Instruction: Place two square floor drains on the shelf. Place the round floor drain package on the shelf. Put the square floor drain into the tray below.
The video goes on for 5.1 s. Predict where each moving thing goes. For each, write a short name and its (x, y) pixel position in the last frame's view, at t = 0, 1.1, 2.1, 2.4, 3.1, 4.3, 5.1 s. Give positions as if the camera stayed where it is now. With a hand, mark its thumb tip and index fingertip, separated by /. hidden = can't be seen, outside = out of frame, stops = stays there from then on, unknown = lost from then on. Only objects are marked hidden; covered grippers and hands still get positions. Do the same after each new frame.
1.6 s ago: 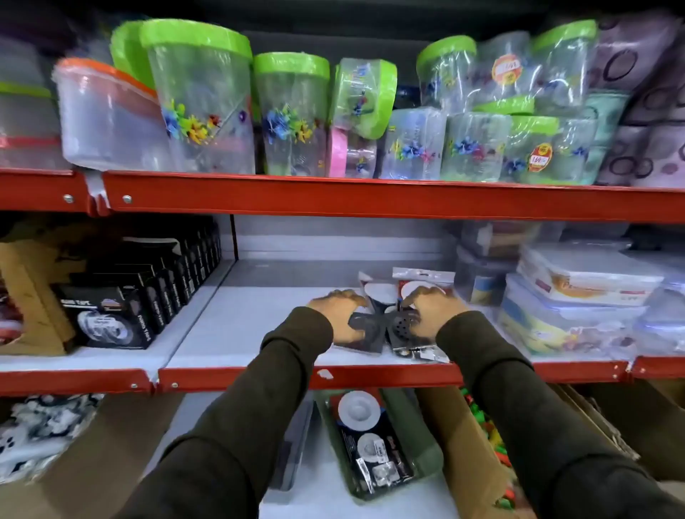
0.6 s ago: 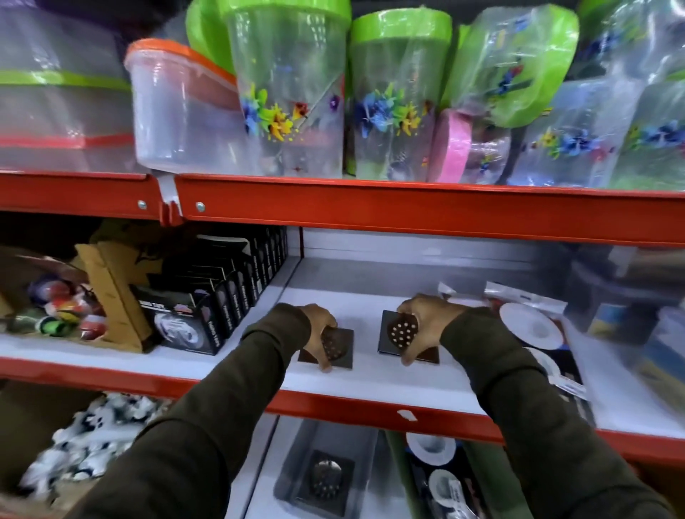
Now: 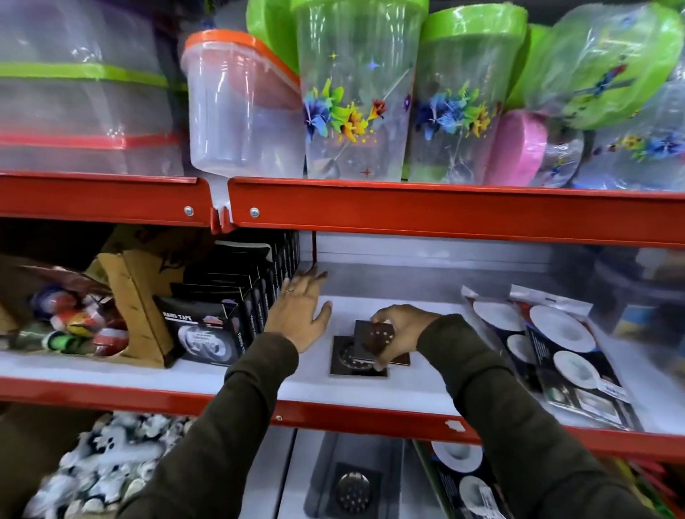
square metal floor drain: (380, 340) (346, 353) (346, 353) (346, 353) (346, 353) outside (335, 491)
round white floor drain package: (573, 358) (574, 345) (538, 343) (553, 357) (545, 349) stops
left hand: (328, 301)/(325, 270) (467, 307)/(454, 293) (527, 361)/(505, 344) (539, 371)/(517, 359) (442, 342)/(429, 320) (327, 368)/(324, 331) (329, 369)/(322, 329)
right hand: (376, 369)/(375, 333) (529, 313)/(527, 298) (584, 370)/(566, 348) (604, 386)/(589, 361) (480, 353)/(471, 327) outside/(334, 484) (326, 509)/(330, 480)

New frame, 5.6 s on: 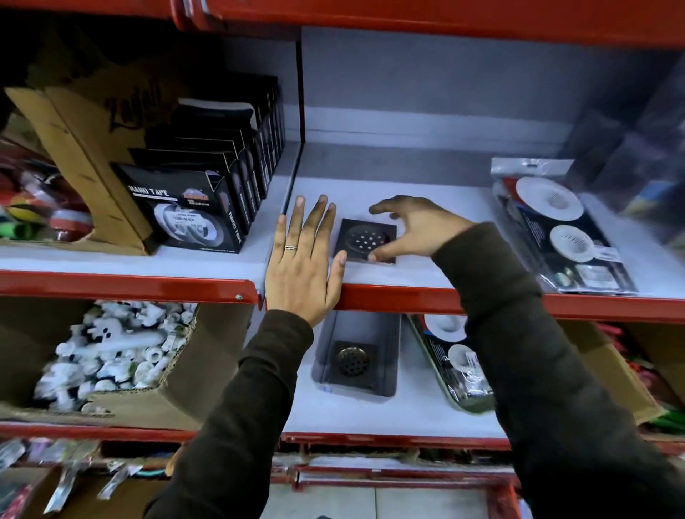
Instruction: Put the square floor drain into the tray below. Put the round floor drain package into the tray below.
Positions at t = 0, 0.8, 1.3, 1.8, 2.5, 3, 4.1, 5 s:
square metal floor drain: (366, 240) (392, 355) (346, 358) (351, 359) (360, 366) stops
round white floor drain package: (563, 227) (563, 227) (563, 227) (563, 227) (563, 227) (571, 237) (484, 361) (488, 364)
left hand: (340, 246)/(325, 205) (337, 245)/(320, 201) (337, 248)/(321, 203) (338, 249)/(324, 208) (551, 234)/(532, 233) (567, 272)/(564, 272) (476, 390)/(460, 389) (562, 257)/(543, 263)
right hand: (372, 259)/(370, 212) (396, 406)/(369, 325) (347, 381)/(347, 341) (347, 360)/(347, 340) (633, 225)/(632, 217) (644, 277)/(633, 253) (541, 386)/(532, 369) (620, 269)/(607, 265)

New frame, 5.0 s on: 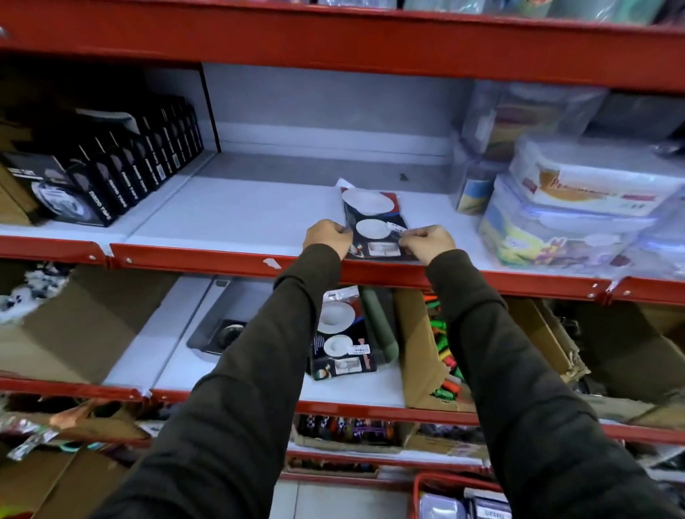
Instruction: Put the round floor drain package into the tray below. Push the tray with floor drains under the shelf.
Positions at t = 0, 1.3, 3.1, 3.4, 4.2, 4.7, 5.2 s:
square metal floor drain: (228, 335) (228, 335) (239, 331) (247, 327) (244, 336) stops
round white floor drain package: (372, 222) (336, 328) (332, 329) (332, 329) (339, 328) (340, 334) (340, 339)
green plastic tray: (364, 326) (364, 326) (364, 326) (364, 326) (364, 326) (349, 326) (333, 325)
left hand: (349, 231)/(347, 239) (313, 352)/(310, 345) (240, 314)/(240, 321) (237, 326)/(237, 304) (319, 333)/(310, 328) unknown
right hand: (402, 243)/(402, 243) (377, 353)/(384, 343) (239, 349)/(252, 315) (242, 323)/(261, 310) (349, 318)/(350, 312) unknown

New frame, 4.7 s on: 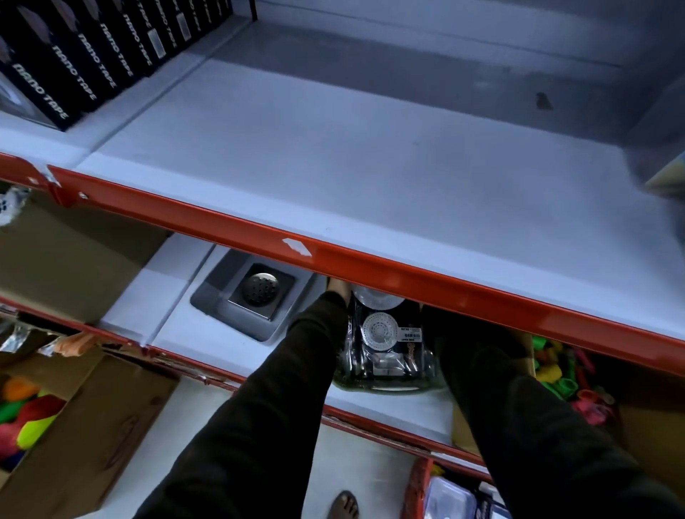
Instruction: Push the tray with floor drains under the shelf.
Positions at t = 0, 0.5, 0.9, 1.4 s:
gray plastic tray: (255, 291) (255, 291) (256, 287) (254, 320)
green plastic tray: (379, 335) (377, 338) (367, 347) (340, 397)

